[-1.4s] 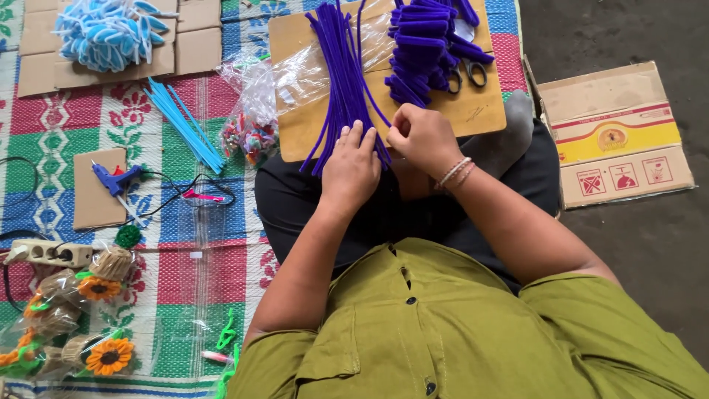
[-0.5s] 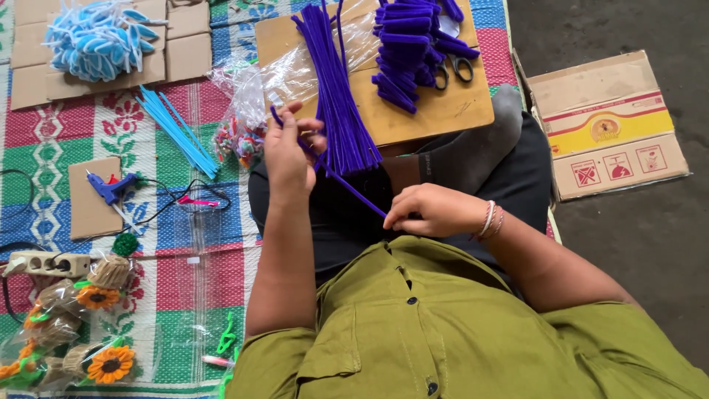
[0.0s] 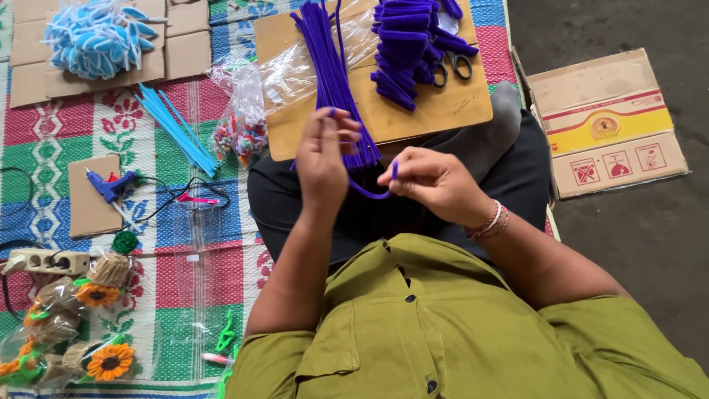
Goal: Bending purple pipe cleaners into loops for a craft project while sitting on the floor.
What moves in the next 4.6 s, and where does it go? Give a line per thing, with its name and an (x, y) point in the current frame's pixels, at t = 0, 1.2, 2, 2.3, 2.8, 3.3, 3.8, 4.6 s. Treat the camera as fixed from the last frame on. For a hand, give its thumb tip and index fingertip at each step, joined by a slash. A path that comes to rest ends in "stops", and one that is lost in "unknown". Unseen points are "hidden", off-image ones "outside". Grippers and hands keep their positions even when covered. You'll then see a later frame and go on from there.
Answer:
purple pipe cleaner: (357, 188) (375, 158) (367, 161) (372, 177) (381, 184) (380, 178) (391, 158) (394, 158)
left hand: (327, 117)/(345, 115) (342, 131)/(360, 140) (327, 123)/(342, 115) (345, 122)/(360, 130) (368, 134)/(379, 143) (368, 136)/(380, 137) (380, 143)/(398, 139) (402, 153)/(408, 157)
right hand: (391, 187)/(389, 187) (393, 173)/(392, 185) (400, 188)/(396, 186) (389, 189)/(387, 175) (391, 196)/(372, 198) (382, 199)/(378, 198) (386, 175)/(392, 176) (386, 173)/(393, 179)

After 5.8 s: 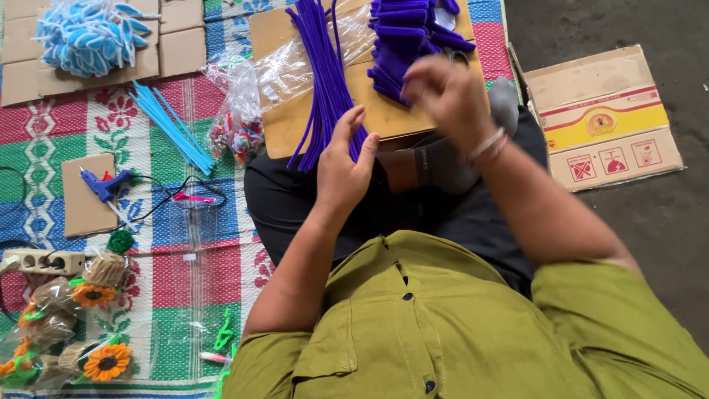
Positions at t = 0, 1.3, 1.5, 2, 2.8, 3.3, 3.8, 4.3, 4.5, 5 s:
purple pipe cleaner: hidden hidden (350, 103) (345, 158) (349, 182) (373, 181) (342, 154) (348, 155) (350, 157) (367, 180)
left hand: (375, 138)/(360, 109) (370, 160)/(349, 131) (368, 159)/(349, 130) (314, 119)/(314, 105) (319, 119)/(339, 114) (369, 139)/(389, 126) (294, 128)/(313, 132) (310, 126)/(325, 135) (314, 126)/(331, 132) (351, 129)/(366, 137)
right hand: (407, 88)/(405, 80) (367, 125)/(369, 127) (364, 138)/(364, 138) (367, 196)/(364, 195) (383, 174)/(377, 178) (374, 165)/(373, 168) (381, 175)/(390, 199) (389, 184)/(383, 179) (387, 188)/(384, 180) (376, 193)/(368, 188)

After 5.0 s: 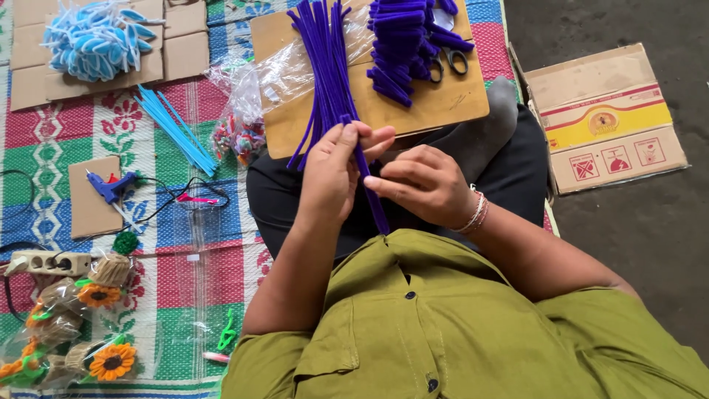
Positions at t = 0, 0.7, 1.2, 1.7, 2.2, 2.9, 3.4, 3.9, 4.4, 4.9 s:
purple pipe cleaner: (364, 175) (384, 157) (386, 154) (391, 158) (376, 154) (370, 123) (388, 79) hidden hidden hidden
left hand: (349, 126)/(364, 134) (379, 145)/(399, 139) (392, 150)/(412, 151) (396, 154)/(410, 166) (379, 145)/(397, 154) (338, 120)/(353, 100) (371, 151)/(368, 137) (341, 154)/(354, 136) (346, 158)/(358, 126) (348, 143)/(356, 123)
right hand: (374, 188)/(366, 183) (379, 178)/(383, 184) (383, 176)/(381, 176) (382, 179)/(385, 186) (383, 170)/(382, 172) (382, 135)/(381, 143) (379, 98)/(385, 96) (355, 121)/(363, 123) (370, 116)/(376, 114) (369, 136)/(368, 132)

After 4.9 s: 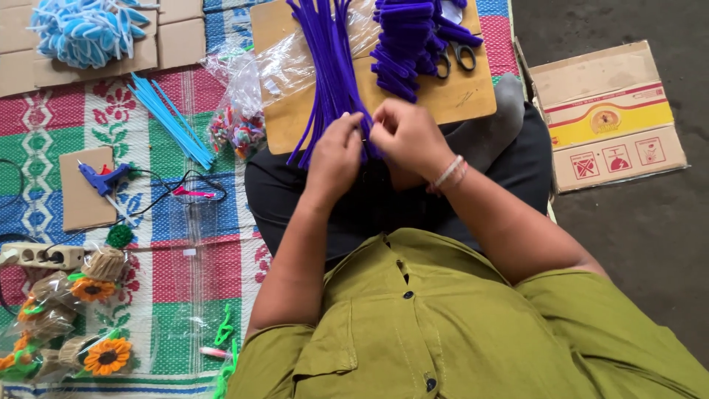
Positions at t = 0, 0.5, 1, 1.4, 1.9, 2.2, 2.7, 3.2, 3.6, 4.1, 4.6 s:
purple pipe cleaner: (357, 100) (341, 181) (374, 203) (382, 179) (343, 154) (347, 154) (348, 163) (372, 181) (376, 169) (380, 155) (378, 153)
left hand: (354, 138)/(362, 117) (288, 100)/(305, 87) (374, 136)/(394, 120) (376, 142)/(399, 136) (299, 120)/(317, 130) (304, 120)/(319, 132) (312, 117)/(329, 126) (359, 133)/(373, 142) (367, 137)/(387, 135) (373, 151)/(400, 139) (381, 141)/(400, 149)
right hand: (376, 131)/(375, 127) (393, 210)/(380, 221) (376, 176)/(375, 189) (376, 174)/(383, 193) (389, 176)/(379, 188) (393, 182)/(385, 173) (390, 189)/(379, 174) (381, 192)/(370, 191) (383, 178)/(385, 180) (381, 178)/(386, 179) (377, 173)/(380, 165)

